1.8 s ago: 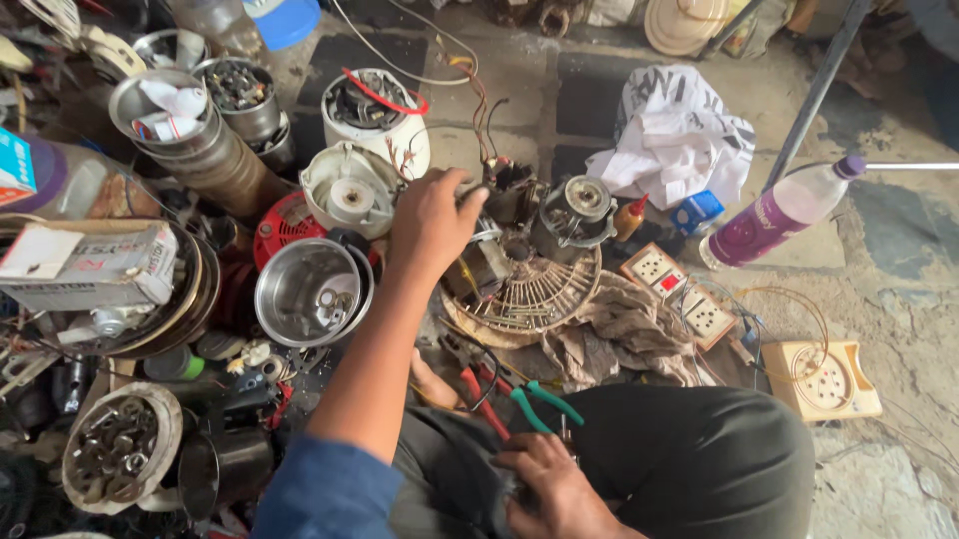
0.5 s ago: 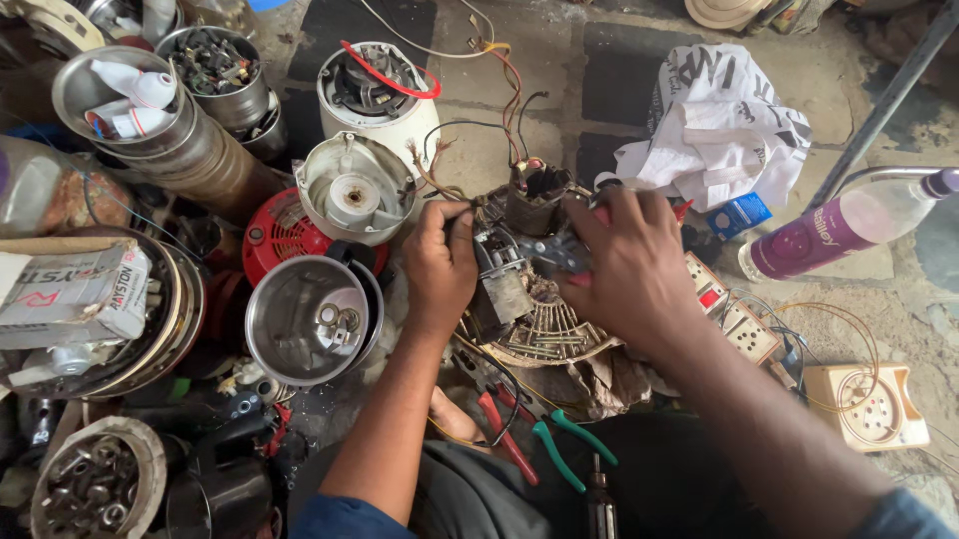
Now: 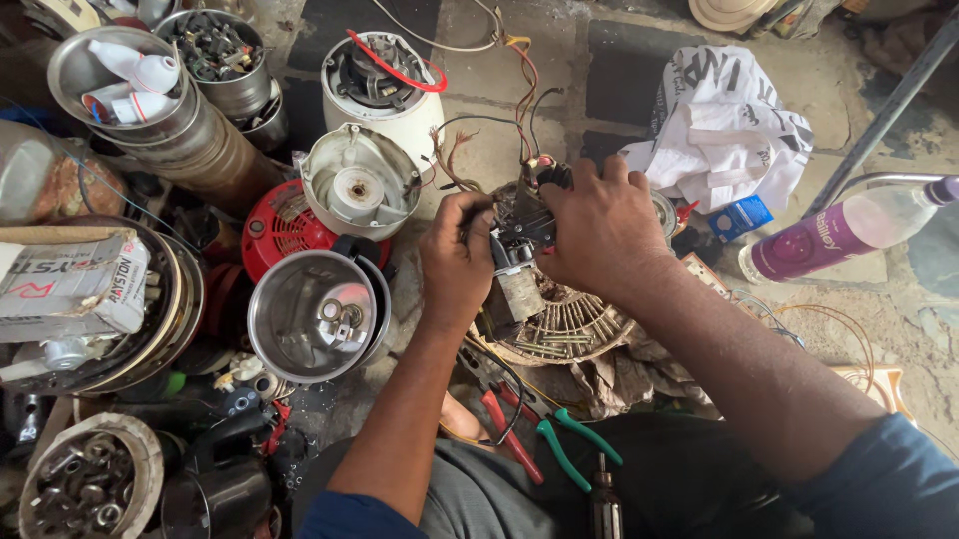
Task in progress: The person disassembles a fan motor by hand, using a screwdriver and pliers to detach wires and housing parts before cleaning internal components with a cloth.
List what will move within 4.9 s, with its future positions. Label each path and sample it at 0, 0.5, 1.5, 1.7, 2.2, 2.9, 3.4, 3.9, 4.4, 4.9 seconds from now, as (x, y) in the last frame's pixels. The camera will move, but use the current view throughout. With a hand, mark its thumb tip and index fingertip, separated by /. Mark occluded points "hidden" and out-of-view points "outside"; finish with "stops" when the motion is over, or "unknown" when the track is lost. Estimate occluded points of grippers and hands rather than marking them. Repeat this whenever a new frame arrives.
motor stator with wire leads: (512, 293) (514, 292) (507, 302) (509, 306) (519, 298) (525, 289) (527, 289) (531, 275) (509, 282) (510, 289)
round metal motor end bracket: (511, 250) (510, 247) (509, 251) (513, 255) (528, 257) (533, 263) (528, 259) (537, 248) (509, 258) (508, 261)
red-handled wire cutter: (548, 228) (550, 225) (559, 277) (563, 282) (575, 306) (629, 478) (638, 468) outside (537, 488) (478, 337)
left hand: (489, 210)/(484, 201) (479, 207)/(480, 198) (459, 248)/(460, 242) (468, 250)/(473, 240) (483, 263)/(485, 246) (495, 240)/(493, 225) (498, 243)/(500, 228) (506, 239)/(500, 215) (477, 228)/(480, 228) (483, 236)/(479, 230)
right hand: (548, 261)/(560, 205) (544, 246)/(561, 204) (532, 297)/(556, 254) (528, 302)/(561, 250) (540, 319)/(573, 257) (614, 419)/(604, 446) (649, 404)/(617, 447) (588, 526)/(574, 537) (560, 463)/(503, 459) (487, 313)/(449, 319)

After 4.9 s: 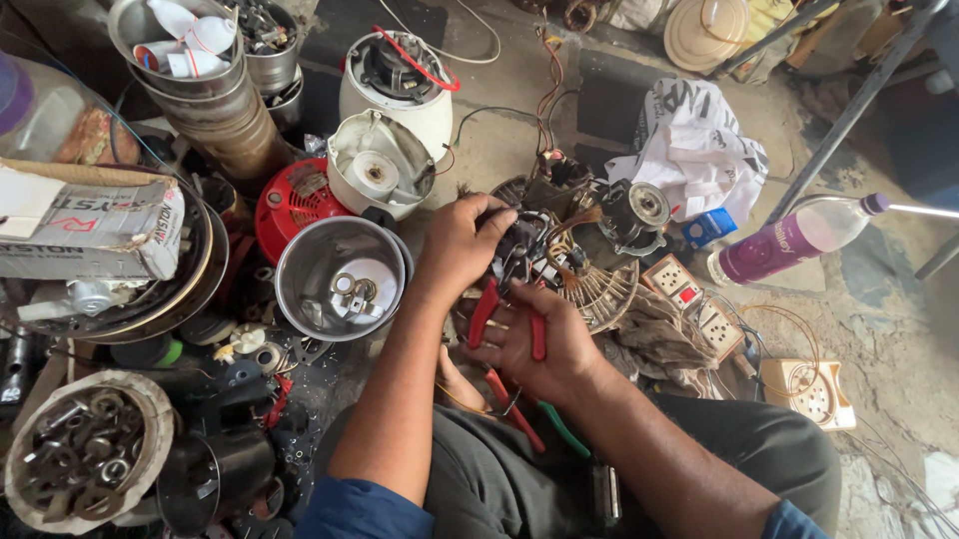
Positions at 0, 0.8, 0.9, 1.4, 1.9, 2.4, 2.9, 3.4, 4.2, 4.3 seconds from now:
round metal motor end bracket: (527, 243) (526, 242) (523, 241) (521, 241) (527, 249) (518, 251) (525, 240) (533, 254) (534, 262) (537, 261)
red-handled wire cutter: (506, 304) (495, 299) (489, 296) (481, 294) (492, 297) (620, 377) (633, 371) (620, 310) (626, 334) (619, 327)
left hand: (511, 215)/(504, 211) (502, 208)/(494, 209) (502, 207)/(492, 209) (495, 209)/(486, 212) (493, 209)/(485, 212) (477, 195)/(476, 188) (508, 223)/(499, 215) (534, 306)/(502, 223) (544, 286)/(520, 223) (547, 283)/(523, 228)
right hand: (516, 282)/(479, 287) (505, 266)/(465, 284) (503, 264)/(460, 280) (496, 263)/(464, 279) (496, 267)/(467, 280) (599, 378)/(604, 345) (619, 376)/(633, 340) (604, 318)/(640, 283) (608, 341)/(645, 300) (596, 328)/(637, 289)

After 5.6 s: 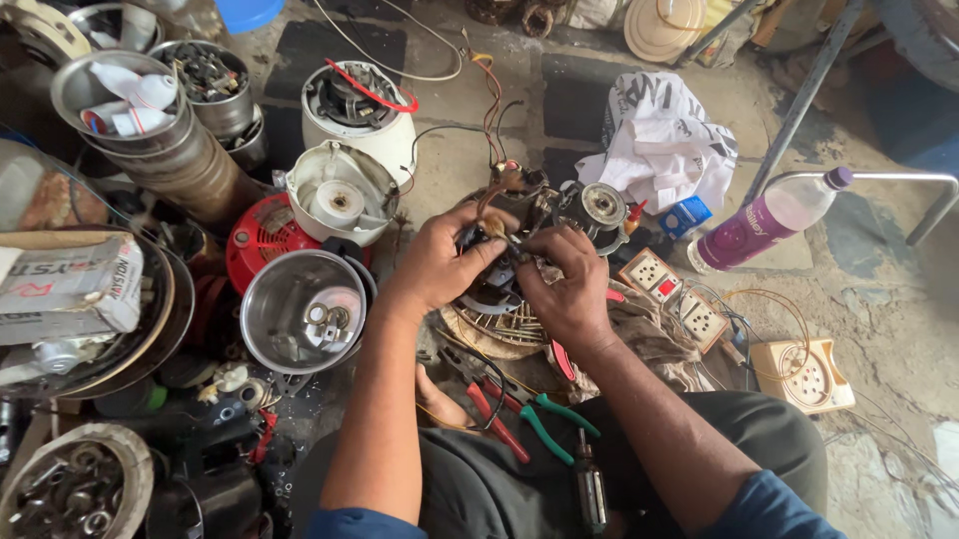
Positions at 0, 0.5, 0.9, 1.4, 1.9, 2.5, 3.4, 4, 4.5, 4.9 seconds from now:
left hand: (503, 247)/(509, 226) (483, 227)/(474, 214) (477, 210)/(470, 193) (478, 210)/(472, 189) (398, 241)/(393, 228) (380, 211)/(368, 214) (421, 227)/(442, 224) (496, 229)/(484, 205) (457, 226)/(450, 233) (460, 217)/(443, 226)
right hand: (529, 264)/(531, 250) (650, 205)/(637, 218) (536, 270)/(546, 214) (490, 221)/(493, 202) (566, 182)/(549, 176) (508, 219)/(509, 212) (504, 221)/(501, 207) (534, 213)/(527, 205) (571, 163)/(564, 171) (553, 333)/(594, 236)

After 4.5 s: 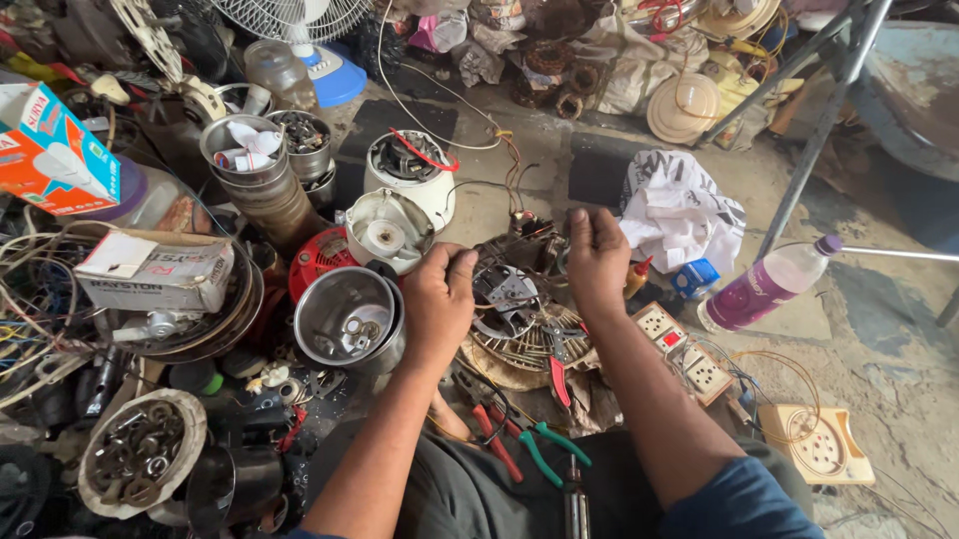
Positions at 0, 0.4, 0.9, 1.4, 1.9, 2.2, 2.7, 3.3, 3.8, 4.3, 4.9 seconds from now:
red-handled wire cutter: (562, 359) (562, 359) (572, 350) (555, 326) (550, 321) (558, 307) (501, 380) (486, 357) (518, 301) (609, 255) (542, 329)
left hand: (472, 252)/(466, 258) (472, 241)/(459, 248) (472, 247)/(460, 247) (488, 273)/(477, 265) (486, 275)/(475, 270) (478, 273)/(469, 270) (394, 251)/(401, 253) (399, 257)/(405, 261) (475, 299)/(474, 274) (442, 260)/(454, 244) (453, 269)/(465, 257)
right hand: (574, 214)/(570, 221) (558, 363)/(599, 279) (562, 387)/(571, 313) (545, 360)/(547, 300) (540, 357)/(541, 291) (549, 330)/(549, 302) (513, 424)/(485, 367) (492, 395)/(467, 330) (511, 340)/(498, 290) (597, 282)/(590, 243) (512, 352)/(537, 286)

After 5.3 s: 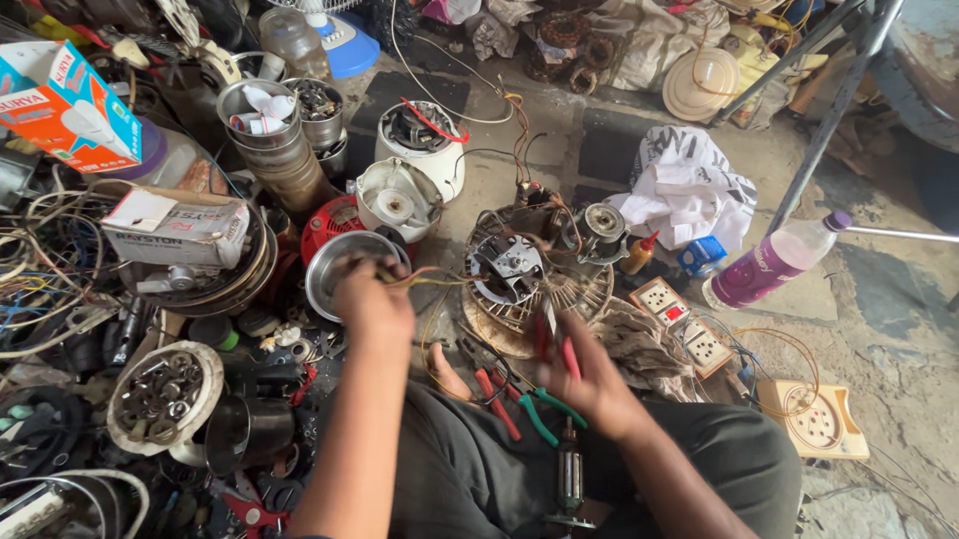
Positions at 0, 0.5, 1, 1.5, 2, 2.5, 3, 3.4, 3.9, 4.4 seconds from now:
motor stator with wire leads: (506, 277) (496, 277) (496, 277) (496, 277) (490, 275) (486, 283) (485, 272) (487, 273) (487, 270) (455, 260)
round metal motor end bracket: (512, 262) (512, 262) (512, 262) (512, 262) (493, 257) (477, 255) (605, 278) (696, 293) (656, 317) (654, 328)
red-handled wire cutter: (556, 338) (587, 341) (544, 307) stops
left hand: (370, 250)/(357, 250) (551, 448)/(550, 442) (503, 303)/(499, 284) (472, 336)/(467, 320) (457, 318)/(447, 305) (498, 308)/(463, 269) (499, 301)/(458, 264) (511, 301)/(464, 256) (515, 292)/(467, 252) (444, 268)/(441, 236)
right hand: (543, 373)/(556, 311) (568, 356)/(609, 318) (527, 324)/(565, 286) (520, 327)/(561, 291) (490, 308)/(522, 262) (485, 293)/(514, 251) (772, 135)/(776, 101) (731, 300)/(709, 280) (691, 327)/(644, 326) (691, 334)/(649, 335)

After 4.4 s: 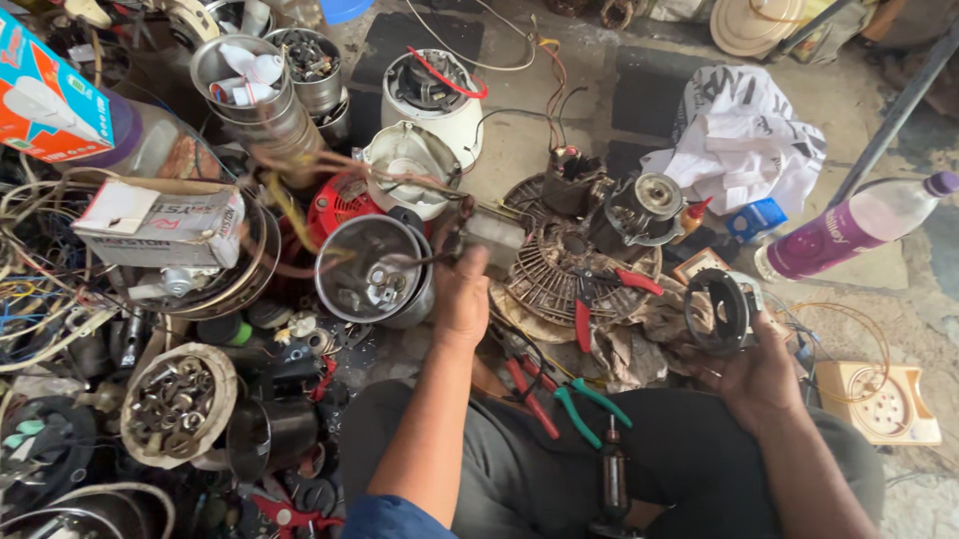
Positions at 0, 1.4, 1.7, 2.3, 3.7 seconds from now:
motor stator with wire leads: (487, 240) (465, 245) (451, 243) (455, 231) (500, 273)
round metal motor end bracket: (721, 310) (696, 330) (645, 302) (622, 292) (563, 255)
left hand: (478, 253)/(469, 211) (399, 236)/(482, 208) (375, 247)/(467, 203) (387, 236)/(474, 223) (459, 276)/(498, 242)
right hand: (759, 313)/(706, 310) (743, 309)/(680, 310) (687, 286)/(622, 323) (663, 287)/(600, 314) (539, 384)/(535, 358)

